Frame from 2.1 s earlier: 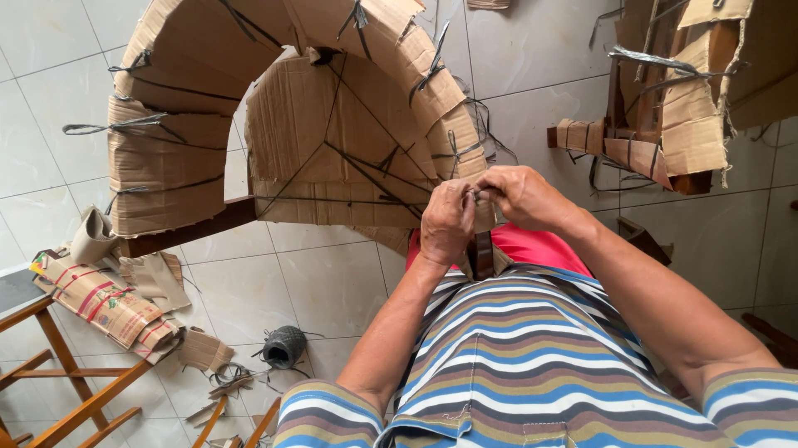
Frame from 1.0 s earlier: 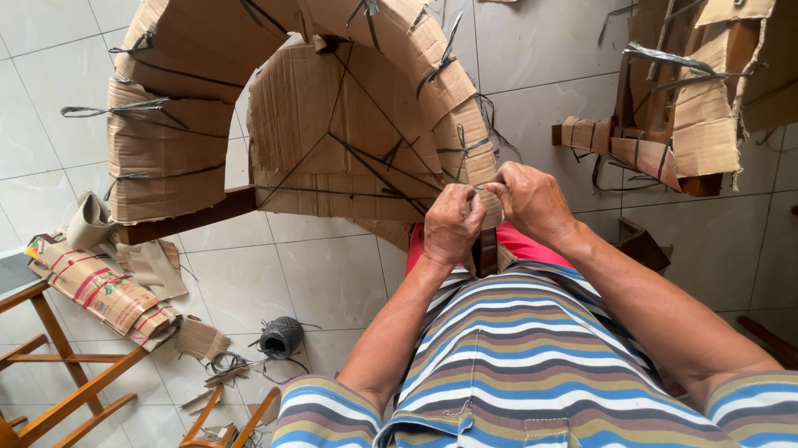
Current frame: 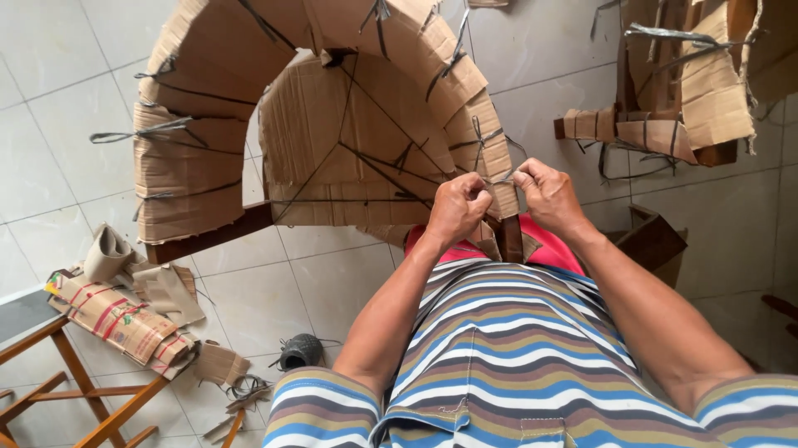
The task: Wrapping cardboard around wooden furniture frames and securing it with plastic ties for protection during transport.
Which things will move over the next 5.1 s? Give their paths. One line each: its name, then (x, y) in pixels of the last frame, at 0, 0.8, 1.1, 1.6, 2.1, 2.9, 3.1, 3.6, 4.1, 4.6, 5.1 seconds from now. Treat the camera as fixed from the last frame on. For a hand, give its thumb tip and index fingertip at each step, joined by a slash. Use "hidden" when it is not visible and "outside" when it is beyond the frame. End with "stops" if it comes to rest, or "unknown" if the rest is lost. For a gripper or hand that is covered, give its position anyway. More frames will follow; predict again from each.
short grey plastic tie: (500, 182) (508, 173) (508, 174) (502, 171) (506, 168) (500, 165) stops
left hand: (485, 196)/(485, 197) (504, 178)/(506, 170) (506, 182)/(509, 173) (504, 181)/(505, 176) (504, 176)/(506, 170) (500, 168)/(496, 158) (501, 176)/(490, 147) (498, 178)/(494, 151) (496, 172)/(497, 173) (506, 178)/(500, 176) (505, 178)/(499, 182)
right hand: (517, 174)/(517, 182) (514, 175)/(516, 181) (510, 176)/(512, 180) (505, 161)/(498, 160) (511, 162)/(509, 170) (506, 169)/(507, 168) stops

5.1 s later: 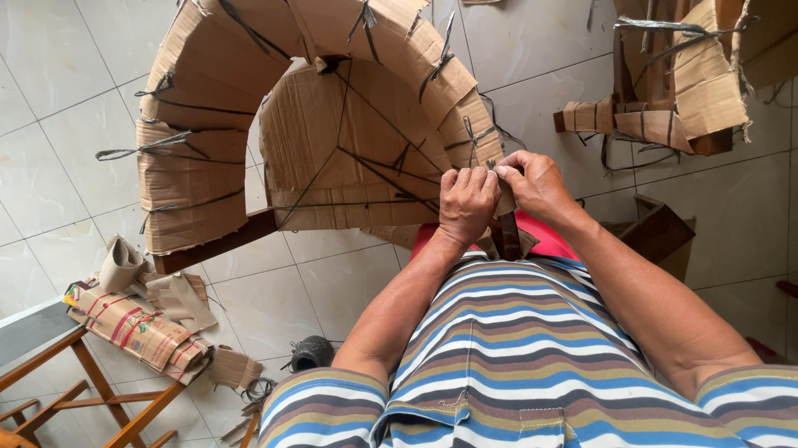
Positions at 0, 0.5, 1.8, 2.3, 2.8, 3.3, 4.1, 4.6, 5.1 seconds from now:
cardboard-wrapped curved-back wooden chair: (329, 126) (329, 126) (329, 126) (329, 126) (336, 143) (342, 148) (344, 137) (363, 116) (331, 129)
left hand: (495, 177)/(490, 181) (496, 182)/(487, 183) (482, 187)/(479, 191) (466, 207)/(457, 184) (418, 265)/(418, 259) (392, 319)/(396, 313) (368, 367)/(376, 362) (277, 384)/(285, 382) (248, 372)/(253, 378)
right hand: (499, 168)/(496, 167) (505, 170)/(503, 167) (507, 171)/(511, 172) (522, 167)/(524, 157) (473, 206)/(506, 177) (477, 203)/(499, 198) (472, 204)/(495, 199) (462, 201)/(469, 185) (291, 293)/(299, 285)

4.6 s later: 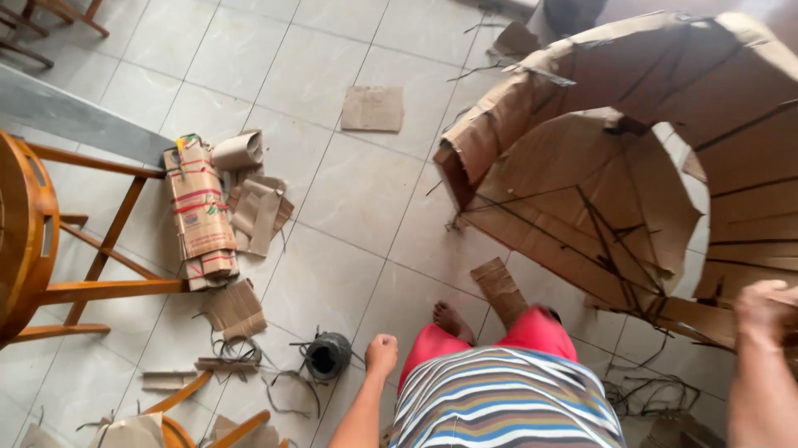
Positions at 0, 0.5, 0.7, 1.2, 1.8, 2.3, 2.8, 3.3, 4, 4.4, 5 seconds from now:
cardboard-wrapped curved-back wooden chair: (617, 180) (599, 170) (599, 170) (599, 170) (645, 176) (650, 186) (690, 143) (707, 111) (658, 33) (643, 52) (636, 114)
left hand: (391, 343)/(397, 347) (365, 311)/(366, 319) (345, 284)/(345, 288) (348, 168)/(351, 173) (486, 97)/(479, 85) (509, 103)/(493, 106) (545, 62)/(529, 63) (549, 54)/(532, 53) (465, 38)/(457, 52) (385, 53)/(382, 65) outside/(428, 6)
right hand: (769, 288)/(786, 278) (489, 266)/(488, 266) (473, 227)/(473, 227) (464, 172)/(462, 176) (677, 239)/(714, 240) outside outside outside (581, 37)/(583, 48) outside/(566, 15) (561, 6)/(569, 25)

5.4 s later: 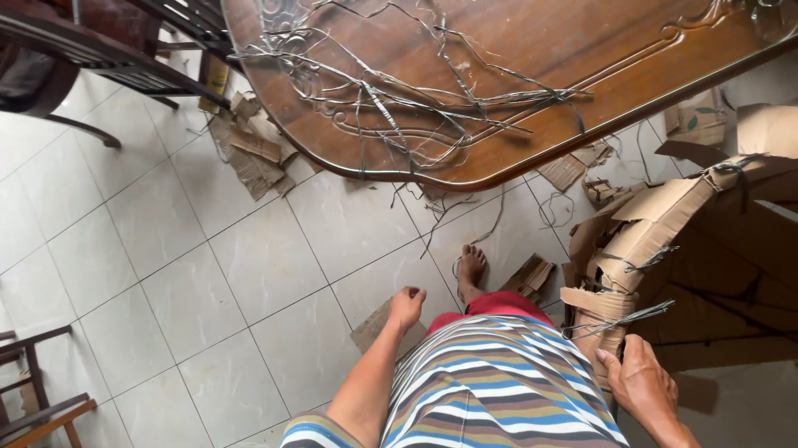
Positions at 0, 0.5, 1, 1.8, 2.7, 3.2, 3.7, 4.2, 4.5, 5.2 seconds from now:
cardboard-wrapped curved-back wooden chair: (704, 274) (708, 275) (708, 275) (708, 275) (708, 275) (708, 275) (708, 275) (708, 275) (708, 275) (726, 262)
long grey plastic tie: hidden (435, 155) (415, 145) (483, 260) (687, 348) (712, 329) (712, 267) (707, 254) (712, 243) (653, 230)
left hand: (423, 291)/(420, 293) (434, 259)/(432, 259) (400, 231)/(403, 228) (485, 241)/(491, 250) (590, 271)/(594, 278) (636, 255)/(632, 259) (634, 213)/(631, 222) (659, 246)/(619, 239) (700, 235)/(660, 211) (664, 237)/(634, 218)
right hand: (602, 351)/(628, 362) (496, 212)/(498, 207) (403, 136)/(407, 137) (487, 278)/(481, 276) (753, 385)/(730, 384) (797, 349)/(774, 351) (787, 317)/(771, 321) (784, 278)/(766, 286) (760, 261)/(744, 266) (692, 248)/(685, 248)

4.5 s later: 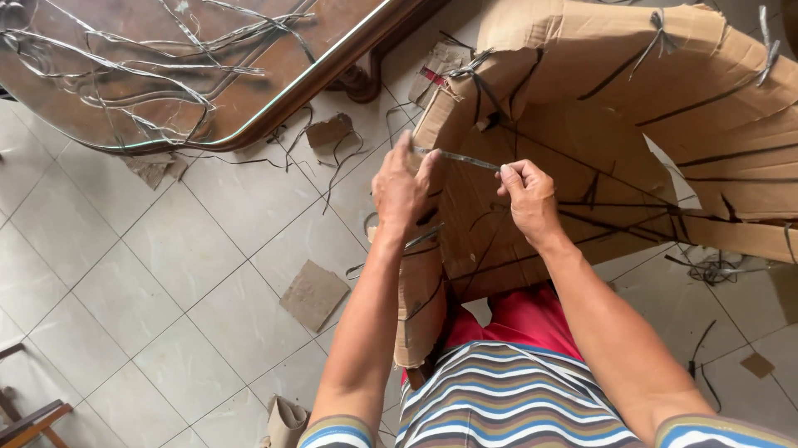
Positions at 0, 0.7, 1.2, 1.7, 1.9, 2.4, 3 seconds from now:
cardboard-wrapped curved-back wooden chair: (574, 168) (571, 168) (567, 166) (558, 162) (535, 160) stops
long grey plastic tie: (455, 157) (436, 151) (428, 156) (422, 160) (435, 160) (441, 161) (442, 158)
left hand: (434, 151)/(404, 132) (438, 157)/(408, 142) (439, 154)/(409, 139) (421, 125)/(404, 134) (392, 112)/(409, 128) (397, 151)/(402, 155) (419, 133)/(424, 140)
right hand: (506, 167)/(499, 174) (486, 163)/(481, 164) (473, 154)/(468, 154) (462, 159)/(453, 159) (449, 153)/(442, 153) (458, 152)/(454, 155) (439, 128)/(443, 136)

